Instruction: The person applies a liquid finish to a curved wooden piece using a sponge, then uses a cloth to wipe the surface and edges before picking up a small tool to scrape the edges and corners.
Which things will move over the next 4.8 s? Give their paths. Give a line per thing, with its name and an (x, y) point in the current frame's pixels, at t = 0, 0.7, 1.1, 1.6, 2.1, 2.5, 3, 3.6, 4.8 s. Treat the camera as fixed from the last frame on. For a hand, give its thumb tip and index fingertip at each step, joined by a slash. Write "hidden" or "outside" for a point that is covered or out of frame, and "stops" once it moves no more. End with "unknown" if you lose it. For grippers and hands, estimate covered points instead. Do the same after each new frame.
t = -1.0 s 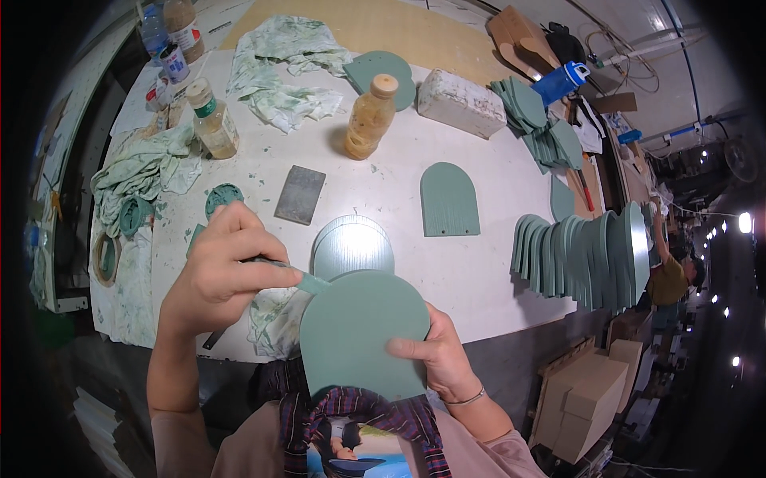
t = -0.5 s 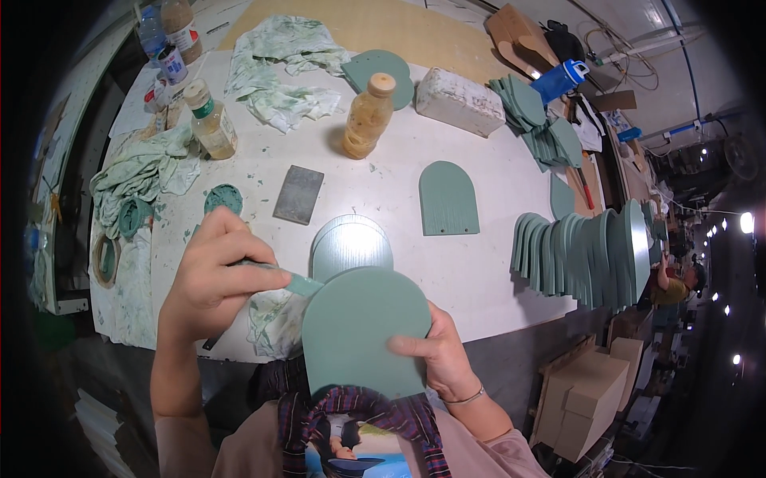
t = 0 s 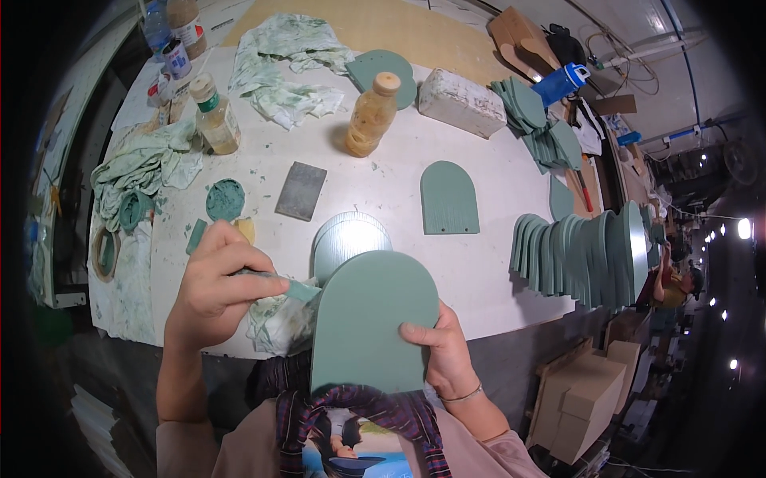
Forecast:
green arched wooden board: (375, 325) (391, 309) (409, 296) (411, 295) stops
small green-coated scraper tool: (285, 287) (295, 303) (304, 322) (307, 320) (307, 317) (313, 316) (303, 320) stops
left hand: (264, 289)/(283, 285) (277, 303)/(295, 300) (288, 323)/(306, 321) (289, 321)/(310, 321) (293, 321)/(310, 318) (297, 317)/(315, 313) (293, 320)/(304, 312) stops
right hand: (398, 325)/(394, 291) (422, 309)/(417, 280) (439, 299)/(438, 271) (443, 296)/(441, 268) (444, 295)/(441, 268) stops

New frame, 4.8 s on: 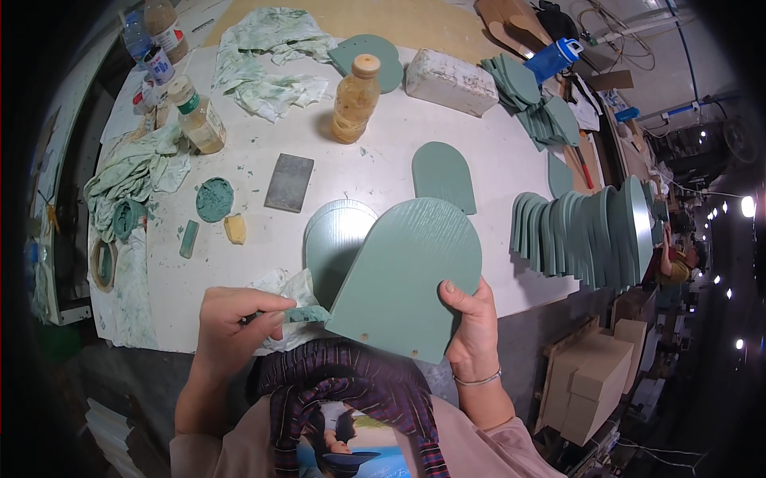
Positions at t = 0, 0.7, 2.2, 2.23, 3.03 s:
left hand: (276, 312)/(289, 304) (293, 324)/(303, 317) (277, 321)/(294, 318) stops

